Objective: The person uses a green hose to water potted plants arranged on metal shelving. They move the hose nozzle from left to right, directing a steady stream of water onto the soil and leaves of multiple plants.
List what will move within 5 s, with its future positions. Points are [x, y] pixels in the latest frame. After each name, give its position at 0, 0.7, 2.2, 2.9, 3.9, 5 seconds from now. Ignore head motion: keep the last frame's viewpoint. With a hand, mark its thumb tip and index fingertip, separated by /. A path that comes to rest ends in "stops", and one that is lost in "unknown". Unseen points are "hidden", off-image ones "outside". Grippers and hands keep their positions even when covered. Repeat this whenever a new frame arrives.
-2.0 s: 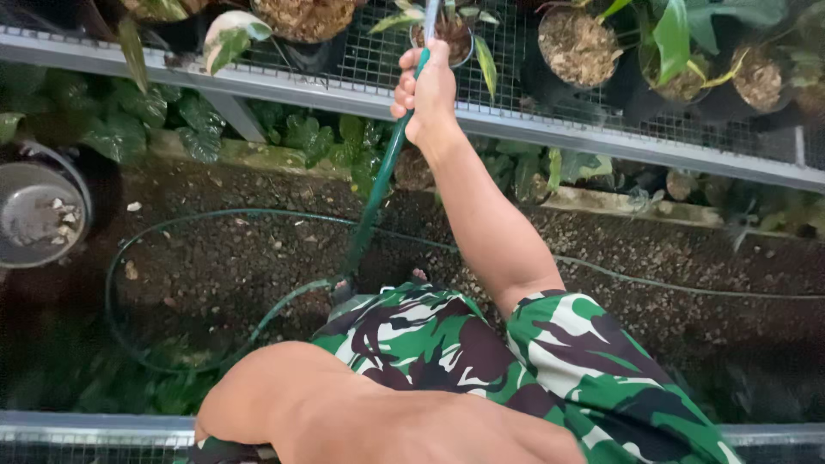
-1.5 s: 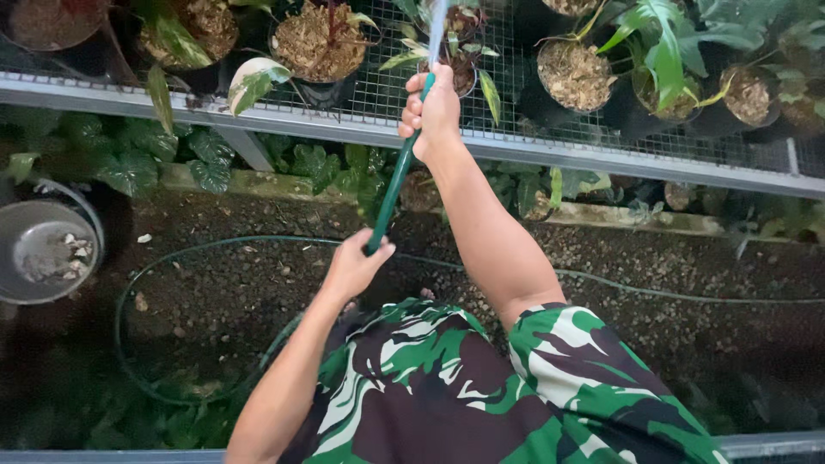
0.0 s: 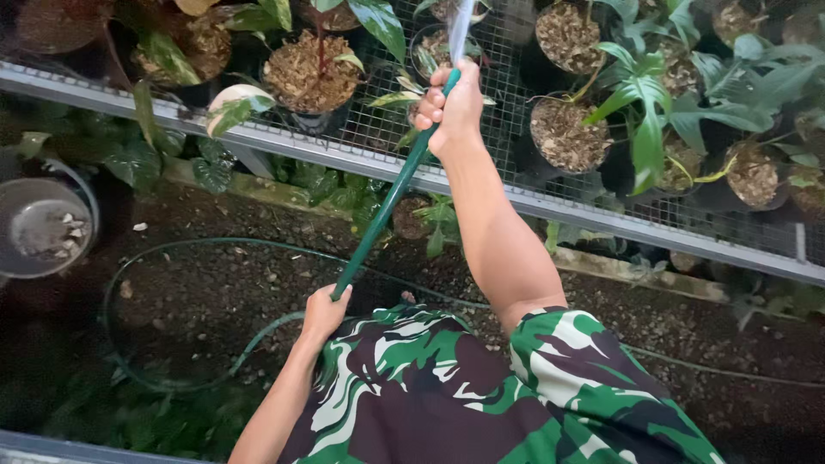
right hand: [465, 58]/[440, 77] [473, 66]/[450, 82] [472, 30]/[447, 49] [466, 30]/[441, 50] [468, 47]/[444, 65] [474, 49]/[451, 67]

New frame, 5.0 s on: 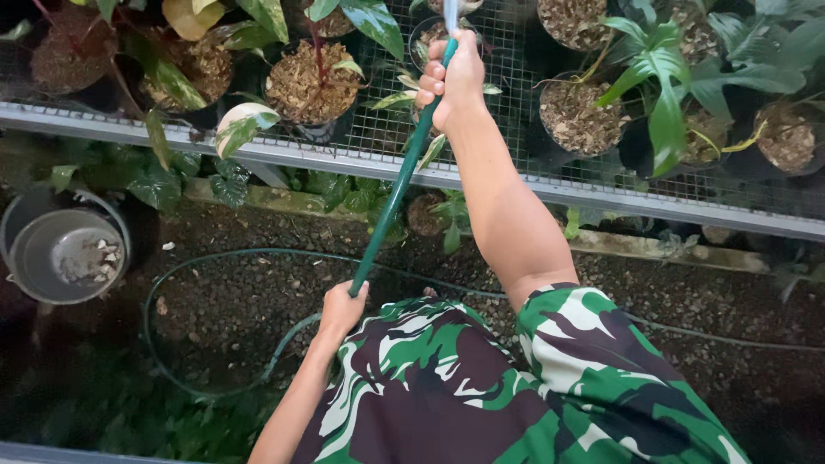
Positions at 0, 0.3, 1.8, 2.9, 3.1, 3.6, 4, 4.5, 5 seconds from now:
right hand: [460, 31]/[438, 52] [456, 31]/[436, 53] [464, 5]/[438, 30] outside/[450, 23] outside/[452, 23] [479, 8]/[459, 29] [478, 12]/[462, 35] outside/[462, 23] outside/[457, 17]

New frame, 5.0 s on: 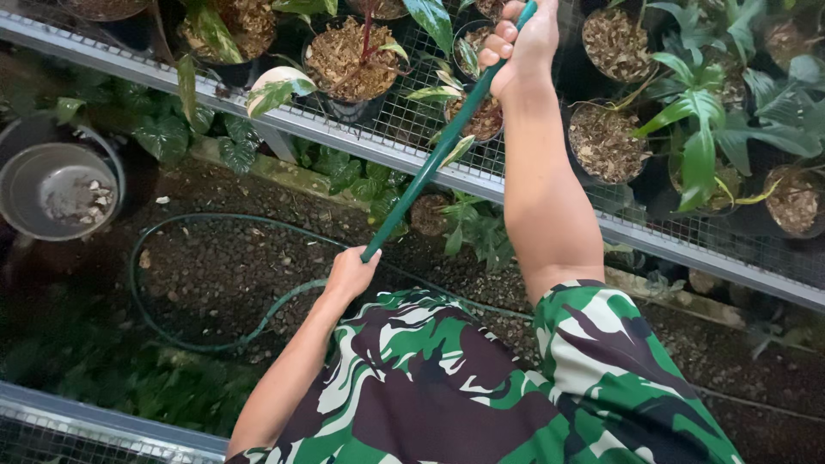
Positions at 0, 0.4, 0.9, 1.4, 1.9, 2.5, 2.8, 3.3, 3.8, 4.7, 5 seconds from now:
green garden hose: [414, 191] [408, 189] [405, 189] [411, 188] [410, 188] [406, 187] [405, 191] [394, 189] [401, 184] [387, 176] [391, 177]
left hand: [378, 252]/[372, 262] [379, 253]/[373, 260] [383, 250]/[372, 260] [387, 246]/[372, 261] [388, 242]/[375, 256] [382, 246]/[369, 260] [377, 247]/[365, 260] [365, 247]/[353, 261] [358, 233]/[347, 249] [349, 224]/[339, 232] [354, 224]/[343, 234]
right hand: outside/[519, 14] outside/[504, 12] outside/[498, 5] outside/[505, 10] outside/[512, 4] outside/[497, 16] [532, 12]/[506, 27] [513, 17]/[488, 31] [545, 49]/[521, 60] [542, 35]/[516, 44] [550, 37]/[524, 46]

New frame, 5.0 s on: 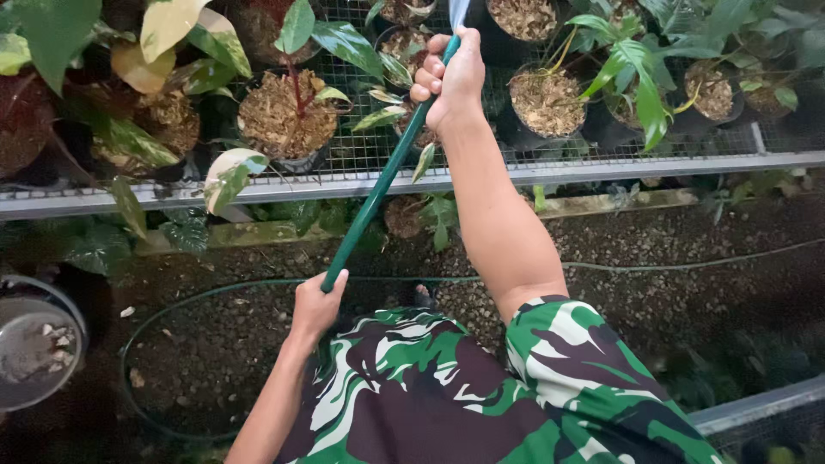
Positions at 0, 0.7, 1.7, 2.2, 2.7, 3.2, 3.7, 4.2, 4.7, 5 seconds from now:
right hand: [464, 28]/[442, 46] [459, 26]/[437, 44] [457, 36]/[437, 53] [457, 40]/[436, 56] [456, 40]/[436, 56] [459, 43]/[438, 60] [451, 41]/[429, 58] [457, 22]/[430, 39] [472, 6]/[444, 29] [477, 10]/[452, 32]

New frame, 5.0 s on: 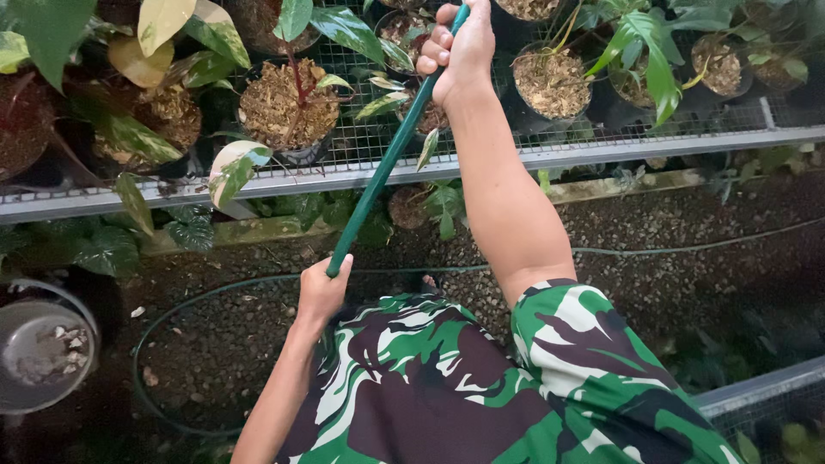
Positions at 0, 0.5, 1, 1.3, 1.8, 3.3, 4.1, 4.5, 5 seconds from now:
green garden hose: [367, 198] [363, 204] [370, 201] [372, 198] [369, 197] [380, 160] [397, 144] stops
left hand: [349, 257]/[340, 275] [344, 261]/[339, 282] [346, 264]/[339, 281] [348, 264]/[341, 286] [345, 263]/[338, 287] [366, 205]/[355, 207] [387, 181]/[375, 186] [389, 180]/[378, 186] [387, 187]/[373, 193]
right hand: outside/[450, 16] [472, 13]/[445, 30] [466, 23]/[440, 41] [469, 27]/[443, 43] [466, 20]/[440, 38] [458, 29]/[431, 46] [470, 9]/[444, 29] stops

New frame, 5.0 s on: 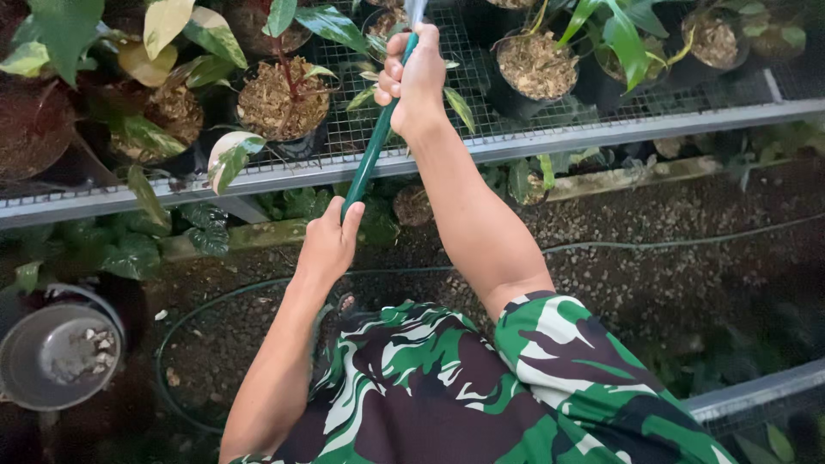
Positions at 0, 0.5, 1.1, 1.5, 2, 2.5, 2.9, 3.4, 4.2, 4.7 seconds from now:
green garden hose: [366, 165] [364, 159] [347, 179] [346, 195] stops
left hand: [359, 205]/[348, 210] [358, 204]/[346, 208] [337, 223]/[328, 228] [330, 236]/[321, 239] [328, 239]/[319, 238] [328, 240]/[319, 244] [327, 238]/[319, 242] stops
right hand: [422, 24]/[398, 46] [412, 7]/[386, 37] [402, 54]/[377, 75] [408, 90]/[384, 104] [411, 97]/[387, 110] [410, 103]/[388, 114] [409, 100]/[387, 112] [409, 100]/[386, 112] [400, 92]/[377, 104] [406, 99]/[384, 110]

